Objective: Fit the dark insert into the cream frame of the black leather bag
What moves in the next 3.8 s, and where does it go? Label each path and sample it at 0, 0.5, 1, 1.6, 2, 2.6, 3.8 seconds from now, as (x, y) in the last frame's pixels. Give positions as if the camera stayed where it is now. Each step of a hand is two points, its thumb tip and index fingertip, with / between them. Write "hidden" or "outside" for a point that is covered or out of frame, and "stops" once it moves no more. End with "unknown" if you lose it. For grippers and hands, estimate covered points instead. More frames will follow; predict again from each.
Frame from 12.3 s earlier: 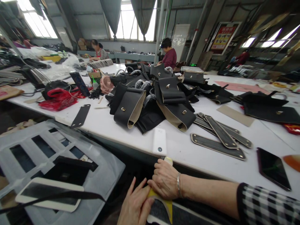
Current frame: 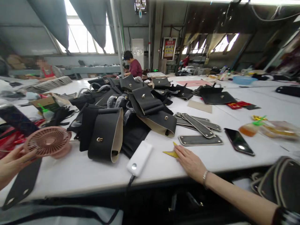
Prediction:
yellow scraper tool: (174, 154) (181, 152) stops
black leather bag with cream frame: (185, 212) (185, 212) outside outside outside outside outside
right hand: (178, 157)/(173, 149) (200, 159)/(192, 154) (259, 221)/(234, 211) (257, 219)/(231, 207) (256, 219)/(229, 206) (250, 220)/(228, 211) (250, 224)/(226, 208)

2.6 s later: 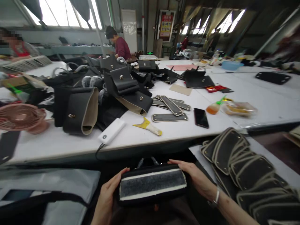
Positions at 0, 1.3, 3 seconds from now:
left hand: (122, 173)/(128, 169) (113, 186)/(122, 172) (110, 174)/(110, 160)
right hand: (179, 164)/(170, 162) (180, 168)/(171, 161) (213, 167)/(220, 155)

